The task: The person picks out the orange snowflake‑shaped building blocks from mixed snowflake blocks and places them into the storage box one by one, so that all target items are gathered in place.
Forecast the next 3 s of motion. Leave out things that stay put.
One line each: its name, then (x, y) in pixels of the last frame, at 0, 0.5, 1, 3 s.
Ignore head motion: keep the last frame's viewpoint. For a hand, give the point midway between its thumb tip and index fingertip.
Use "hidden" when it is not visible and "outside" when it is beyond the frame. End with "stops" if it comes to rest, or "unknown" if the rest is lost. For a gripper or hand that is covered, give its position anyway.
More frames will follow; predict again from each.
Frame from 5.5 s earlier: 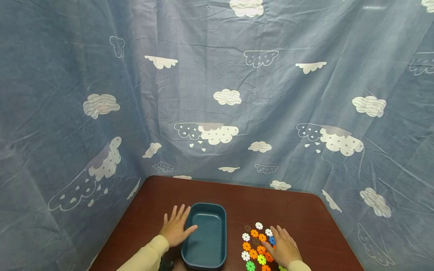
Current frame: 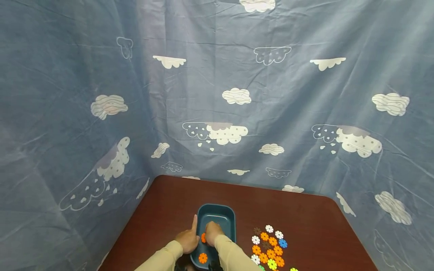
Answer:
orange snowflake block: (279, 261) (279, 261) hidden (207, 248)
left hand: (205, 229) (203, 224) (202, 221) (203, 220)

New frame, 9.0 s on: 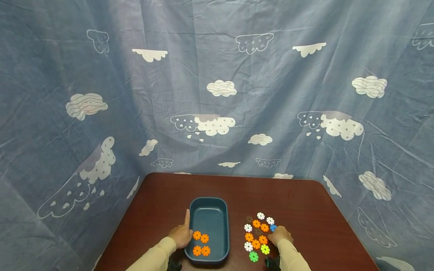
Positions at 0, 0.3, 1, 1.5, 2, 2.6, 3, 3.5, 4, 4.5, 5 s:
orange snowflake block: (269, 236) (263, 230) (212, 250) (215, 247) stops
orange snowflake block: (264, 227) (264, 227) (264, 227) (264, 227) (264, 228) (265, 231) (250, 218) (213, 238) (210, 241) stops
right hand: (282, 242) (272, 231) (220, 251) (247, 224) (274, 230) (276, 236) (260, 220) (222, 237) (240, 223) (265, 227) (266, 229)

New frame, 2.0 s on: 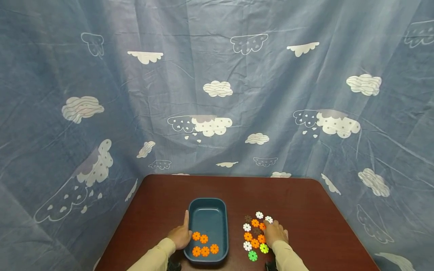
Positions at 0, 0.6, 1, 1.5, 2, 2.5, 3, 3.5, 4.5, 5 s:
orange snowflake block: (262, 227) (263, 230) (248, 218) (212, 238) (209, 240) stops
orange snowflake block: (255, 223) (255, 223) (255, 223) (255, 223) (255, 223) (254, 222) (253, 223) (239, 225) (208, 228) (212, 230)
right hand: (273, 229) (275, 234) (258, 219) (220, 236) (238, 222) (263, 226) (264, 228) (266, 228) (216, 229) (235, 218)

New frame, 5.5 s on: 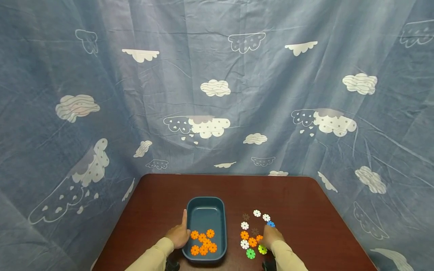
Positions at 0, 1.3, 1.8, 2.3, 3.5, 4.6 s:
orange snowflake block: (260, 239) (223, 221) (217, 243) stops
orange snowflake block: (245, 235) (245, 235) (244, 236) (243, 236) (251, 217) (214, 239)
right hand: (272, 242) (235, 221) (228, 227) (254, 237) (261, 218) (242, 224)

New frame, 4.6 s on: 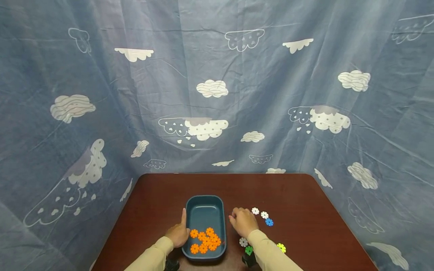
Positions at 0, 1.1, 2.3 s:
right hand: (241, 223) (263, 245) unknown

